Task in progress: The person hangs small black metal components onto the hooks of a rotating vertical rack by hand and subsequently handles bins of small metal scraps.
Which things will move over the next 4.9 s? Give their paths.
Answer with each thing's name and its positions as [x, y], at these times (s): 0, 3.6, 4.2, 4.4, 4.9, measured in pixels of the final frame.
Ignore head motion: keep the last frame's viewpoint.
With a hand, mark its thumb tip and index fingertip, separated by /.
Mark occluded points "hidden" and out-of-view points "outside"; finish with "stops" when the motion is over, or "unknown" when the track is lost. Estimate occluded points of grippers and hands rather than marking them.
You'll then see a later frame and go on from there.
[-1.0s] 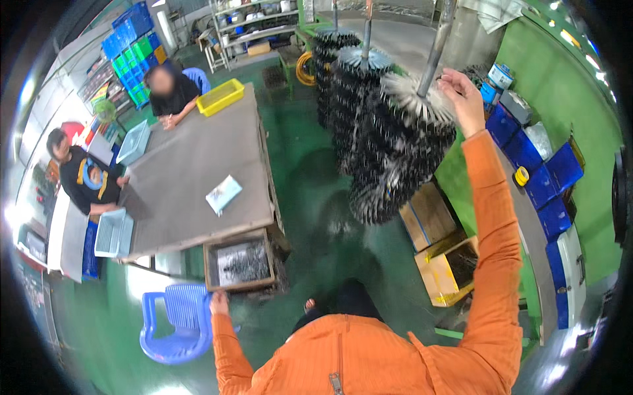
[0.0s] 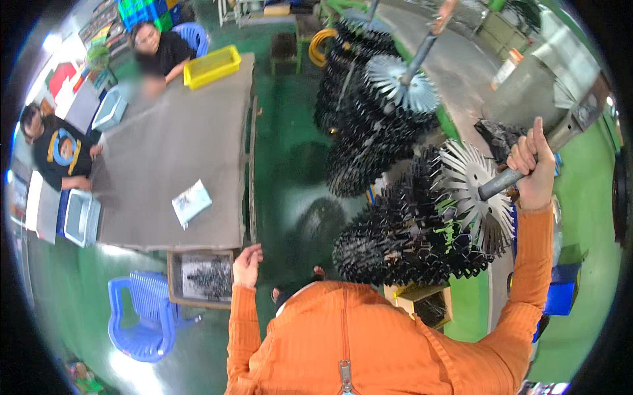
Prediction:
metal rack with spoked discs: [420, 225] [97, 117] [100, 121] stops
left hand: [255, 251]/[258, 245] [73, 155]/[59, 151] [94, 50]/[92, 29] [92, 50]/[90, 31] [90, 49]/[83, 41]

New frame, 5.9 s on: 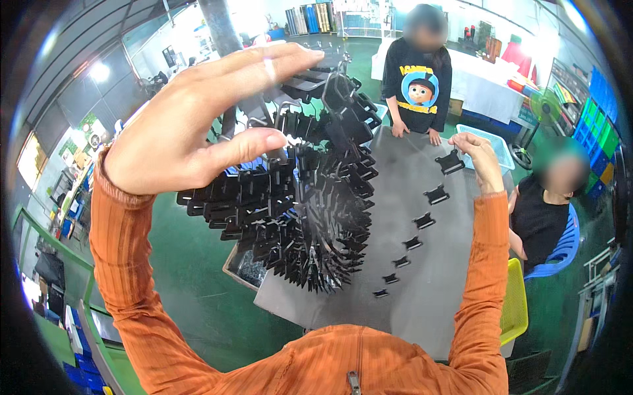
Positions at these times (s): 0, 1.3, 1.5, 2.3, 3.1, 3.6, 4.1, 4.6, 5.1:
metal rack with spoked discs: [292, 188] [316, 177] [328, 166] [310, 184] [308, 179] [311, 185] [302, 174] [307, 175] [310, 160]
string of black metal clips: hidden [447, 211] [466, 220] hidden hidden hidden hidden hidden hidden
string of black metal clips: hidden hidden hidden hidden hidden [395, 199] [443, 207] hidden hidden
left hand: [281, 151]/[309, 58] [298, 120]/[331, 40] [305, 104]/[356, 30] [281, 89]/[332, 50] [291, 85]/[332, 49] [286, 75]/[345, 52] [269, 88]/[325, 48] [291, 63]/[340, 42] [273, 50]/[338, 27]
right hand: [455, 141]/[451, 146] [472, 133]/[468, 139] [459, 125]/[462, 113] [390, 119]/[380, 116] [385, 96]/[387, 88] [426, 99]/[405, 94] [471, 117]/[473, 112] [350, 86]/[353, 88] [466, 98]/[463, 104]

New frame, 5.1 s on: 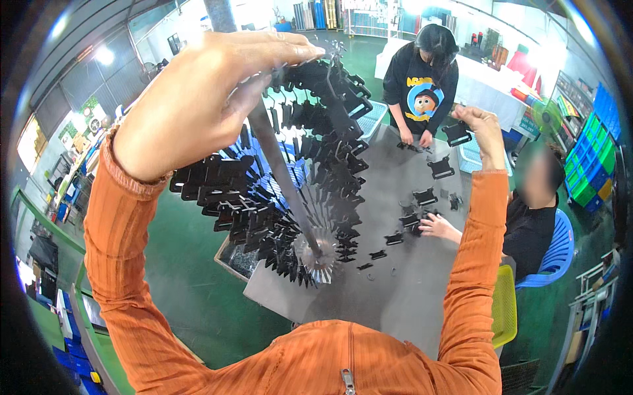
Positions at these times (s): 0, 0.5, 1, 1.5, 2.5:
metal rack with spoked discs: [279, 173] [284, 188] [286, 184] [270, 186] [281, 182]
string of black metal clips: hidden hidden [370, 206] [392, 228] hidden
left hand: [250, 74]/[309, 52] [270, 97]/[305, 69] [295, 88]/[346, 69] [261, 102]/[298, 63] [281, 77]/[305, 65]
right hand: [451, 108]/[448, 113] [330, 108]/[333, 96] [409, 117]/[394, 113] [417, 105]/[421, 94] [320, 97]/[327, 93]

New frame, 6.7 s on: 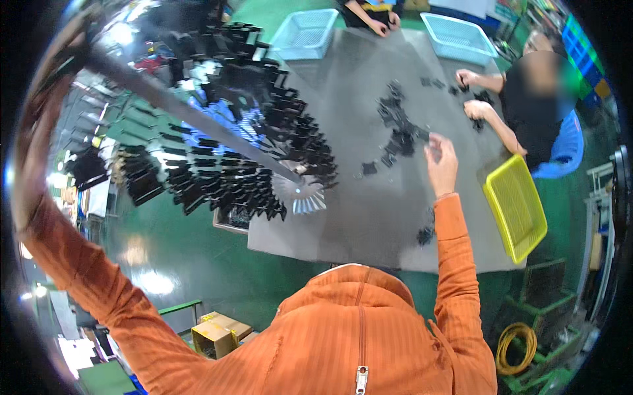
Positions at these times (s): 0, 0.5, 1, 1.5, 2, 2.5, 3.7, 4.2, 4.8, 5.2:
metal rack with spoked discs: [213, 133] [124, 129] [139, 133] [135, 137] [135, 130] [134, 132] [152, 100] [147, 125] [196, 118] [214, 116]
string of black metal clips: hidden hidden [201, 82] [369, 105] hidden hidden hidden hidden hidden hidden
string of black metal clips: hidden hidden hidden hidden hidden hidden [237, 50] [382, 107] hidden hidden
string of black metal clips: hidden hidden hidden hidden hidden hidden hidden hidden [235, 81] [386, 95]
right hand: [427, 150]/[430, 140] [157, 18]/outside [155, 13]/[166, 13] outside [161, 20]/outside [170, 7]/[169, 5] outside outside [175, 7]/[178, 12] outside

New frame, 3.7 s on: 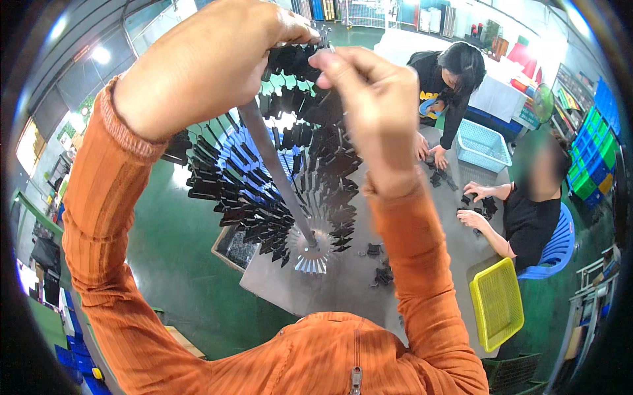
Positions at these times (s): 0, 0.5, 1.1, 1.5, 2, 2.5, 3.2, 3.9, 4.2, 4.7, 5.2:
metal rack with spoked discs: [271, 158] [258, 171] [272, 171] [291, 179] [281, 189] [269, 187] [250, 193] [254, 193] [245, 192] [249, 188] [246, 182]
string of black metal clips: [336, 153] [400, 204] hidden hidden hidden hidden hidden hidden hidden hidden hidden
string of black metal clips: hidden hidden [313, 160] [405, 195] hidden hidden hidden hidden hidden hidden hidden
string of black metal clips: hidden hidden hidden hidden hidden [320, 188] [351, 230] hidden hidden hidden hidden
left hand: [261, 49]/[314, 29] [232, 79]/[283, 46] [226, 76]/[261, 55] [221, 93]/[269, 68] [278, 104]/[322, 74] [263, 94]/[311, 74] [241, 119]/[281, 75] [221, 103]/[261, 78] [234, 109]/[269, 71] [229, 99]/[257, 79] [239, 94]/[269, 65]
right hand: [325, 62]/[320, 69] [425, 93]/[432, 85] [293, 80]/[290, 82] [438, 103]/[436, 101] [329, 112]/[340, 100] [314, 105]/[315, 103] [400, 95]/[408, 85] [409, 88]/[409, 90] [342, 95]/[353, 85] [372, 89]/[365, 89] [284, 98]/[295, 91]

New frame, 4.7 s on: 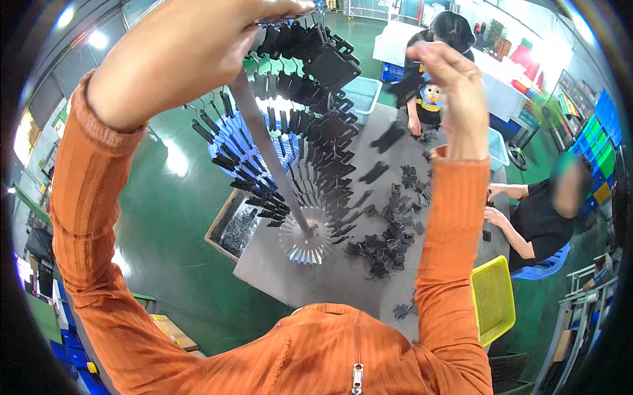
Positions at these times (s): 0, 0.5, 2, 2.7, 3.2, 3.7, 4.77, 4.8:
metal rack with spoked discs: [265, 148] [264, 138] [269, 143] [266, 137] [264, 144] [270, 143] [281, 133] [278, 132]
string of black metal clips: hidden hidden hidden hidden [328, 128] [407, 168] hidden hidden
left hand: [255, 25]/[296, 10] [271, 20]/outside [267, 21]/outside [240, 20]/outside [286, 34]/[292, 19] [259, 23]/outside [273, 12]/outside [265, 14]/outside
right hand: [420, 52]/[409, 53] [325, 38]/[336, 35] [449, 64]/[457, 67] [422, 44]/[422, 48] [299, 29]/[308, 25] [435, 52]/[439, 52] [428, 53]/[416, 56] [432, 53]/[423, 56]

